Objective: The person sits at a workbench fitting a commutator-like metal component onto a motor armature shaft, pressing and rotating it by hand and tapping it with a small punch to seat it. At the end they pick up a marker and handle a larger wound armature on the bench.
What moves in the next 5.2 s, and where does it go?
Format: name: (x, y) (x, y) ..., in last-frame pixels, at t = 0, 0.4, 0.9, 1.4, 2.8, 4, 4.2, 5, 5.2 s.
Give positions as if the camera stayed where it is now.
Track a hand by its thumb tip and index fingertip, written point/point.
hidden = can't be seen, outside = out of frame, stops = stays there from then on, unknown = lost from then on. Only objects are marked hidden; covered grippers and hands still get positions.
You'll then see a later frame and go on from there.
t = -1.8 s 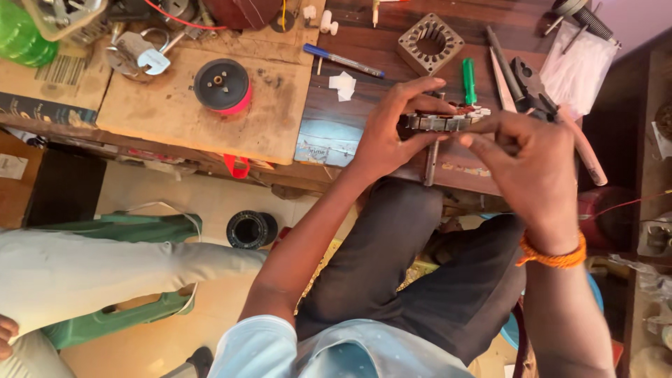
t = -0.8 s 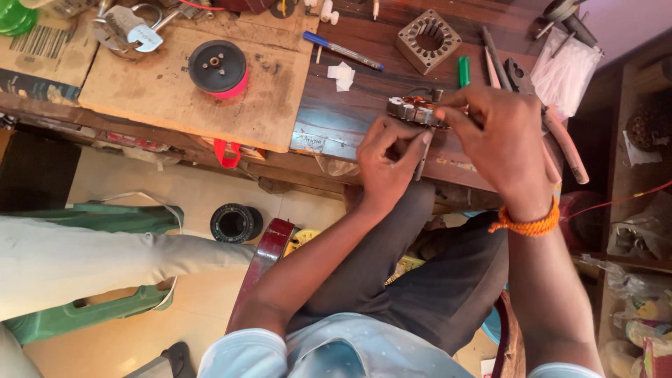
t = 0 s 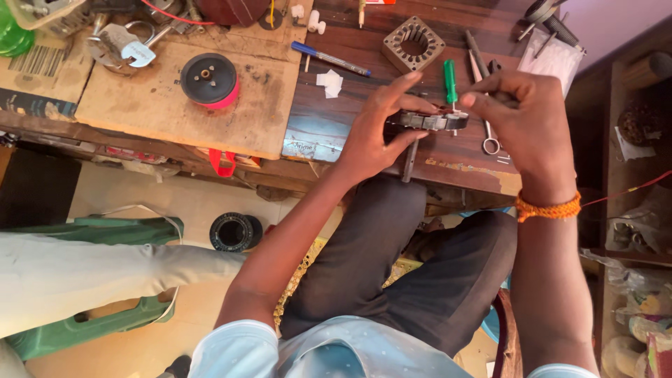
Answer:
copper-wound motor armature on shaft: (423, 121) (420, 120) (430, 102) (427, 101) stops
left hand: (426, 134)/(416, 71) (421, 139)/(421, 56) (430, 113)/(447, 86) (414, 125)/(434, 117) (436, 117)/(413, 47) (416, 111)/(407, 118) (436, 125)/(433, 83) (416, 128)/(430, 120) (417, 130)/(423, 122)
right hand: (467, 100)/(470, 98) (435, 141)/(438, 132) (437, 127)/(437, 124) (434, 147)/(440, 142) (454, 115)/(457, 111) (438, 76)/(441, 72) (453, 80)/(455, 77) (440, 154)/(445, 147) (448, 165)/(451, 147)

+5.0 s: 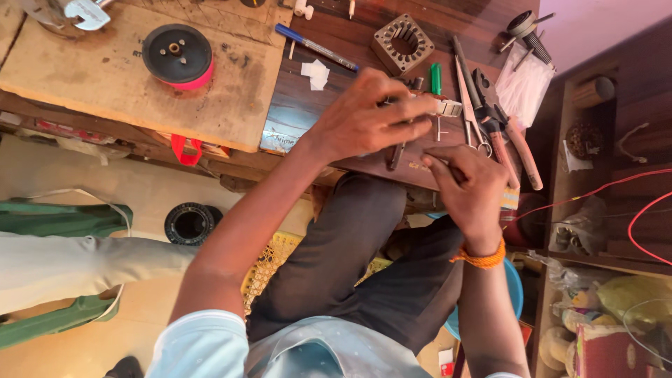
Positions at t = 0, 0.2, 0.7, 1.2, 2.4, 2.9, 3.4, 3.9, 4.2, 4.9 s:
copper-wound motor armature on shaft: (416, 104) (416, 102) (405, 99) (419, 107) (355, 93) (399, 98) (411, 96) (418, 97) (415, 100) (412, 99)
left hand: (406, 131)/(422, 124) (406, 132)/(414, 125) (407, 117)/(394, 125) (428, 127)/(443, 84) (339, 102)/(355, 77) (356, 107)/(360, 92) (392, 116)/(400, 80) (409, 112)/(416, 83) (405, 111)/(411, 85) (390, 125)/(409, 120)
right hand: (426, 159)/(432, 152) (434, 171)/(440, 153) (421, 90)/(429, 87) (450, 76)/(456, 72) (371, 134)/(374, 122) (413, 148)/(408, 125) (421, 139)/(415, 119) (413, 138)/(413, 119) (410, 141)/(413, 122) (421, 148)/(423, 132)

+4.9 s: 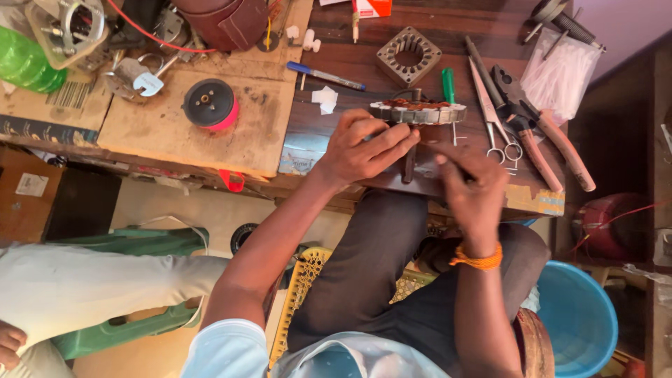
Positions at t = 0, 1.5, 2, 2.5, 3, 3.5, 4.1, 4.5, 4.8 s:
left hand: (399, 142)/(416, 135) (416, 129)/(410, 66) (407, 142)/(420, 129) (409, 130)/(401, 141) (412, 130)/(401, 144) (425, 129)/(416, 97) (419, 132)/(431, 101) (411, 142)/(415, 135) (408, 130)/(394, 134)
right hand: (437, 160)/(436, 144) (458, 116)/(463, 116) (431, 154)/(441, 152) (412, 99)/(418, 94) (422, 85)/(423, 81) (456, 80)/(460, 76) (425, 145)/(427, 136) (436, 170)/(438, 162) (439, 136)/(448, 127)

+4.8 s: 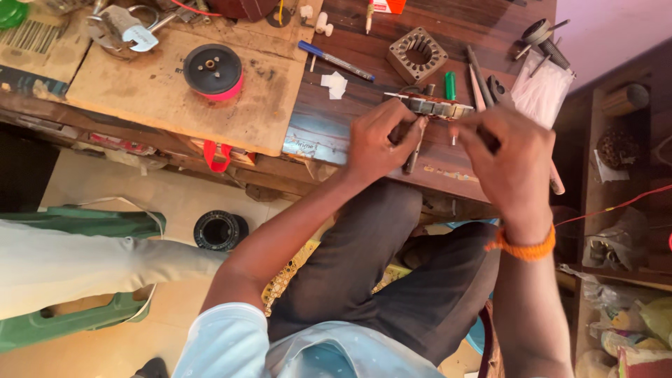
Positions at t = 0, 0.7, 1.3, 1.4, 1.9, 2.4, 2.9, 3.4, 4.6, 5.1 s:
left hand: (423, 122)/(410, 124) (428, 124)/(443, 101) (430, 123)/(445, 98) (429, 129)/(444, 112) (418, 125)/(412, 120) (422, 119)/(412, 112) (432, 123)/(439, 59) (421, 129)/(444, 124) (425, 116)/(415, 125) (436, 126)/(450, 63)
right hand: (455, 130)/(465, 122) (461, 84)/(467, 76) (430, 135)/(436, 130) (431, 144)/(436, 139) (446, 128)/(455, 122) (449, 75)/(456, 70) (463, 120)/(467, 119) (428, 154)/(434, 151) (452, 79)/(459, 72) (465, 117)/(468, 111)

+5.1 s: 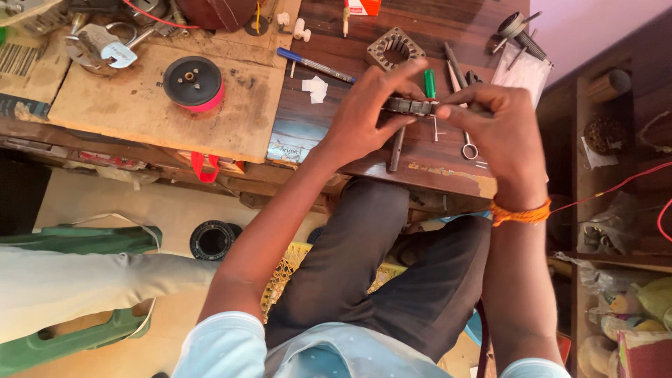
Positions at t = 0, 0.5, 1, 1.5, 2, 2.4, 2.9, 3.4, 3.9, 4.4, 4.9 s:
left hand: (414, 124)/(421, 61) (415, 123)/(425, 95) (411, 122)/(425, 97) (403, 122)/(421, 94) (399, 134)/(421, 118) (394, 132)/(411, 124) (403, 132)/(409, 123) (405, 131)/(411, 125) (395, 133)/(404, 128) (401, 129)/(392, 127) (397, 112)/(388, 114)
right hand: (442, 113)/(445, 107) (428, 115)/(431, 110) (418, 129)/(421, 120) (409, 145)/(412, 140) (407, 148)/(409, 143) (402, 155)/(406, 144) (400, 160)/(406, 143) (400, 164)/(407, 146) (400, 170)/(403, 156) (427, 139)/(434, 131) (408, 66)/(414, 62)

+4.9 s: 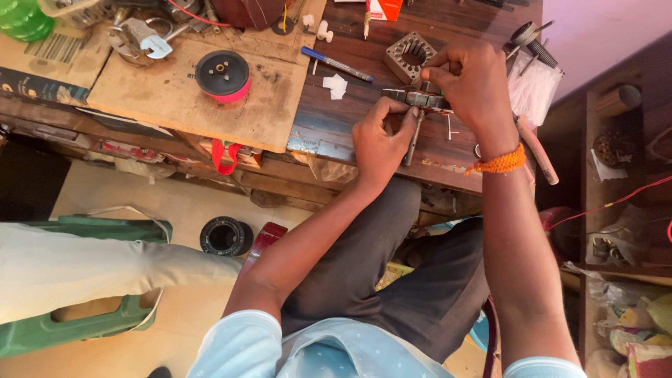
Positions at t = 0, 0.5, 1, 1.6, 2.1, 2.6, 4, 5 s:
left hand: (414, 108)/(406, 111) (428, 114)/(442, 59) (413, 116)/(432, 70) (421, 120)/(414, 116) (420, 113)/(411, 102) (429, 116)/(431, 64) (430, 119)/(437, 75) (418, 118)/(411, 115)
right hand: (426, 66)/(433, 63) (467, 94)/(469, 91) (427, 134)/(428, 124) (447, 123)/(458, 119) (449, 80)/(454, 75) (447, 124)/(451, 119) (463, 89)/(466, 88) (450, 133)/(459, 126)

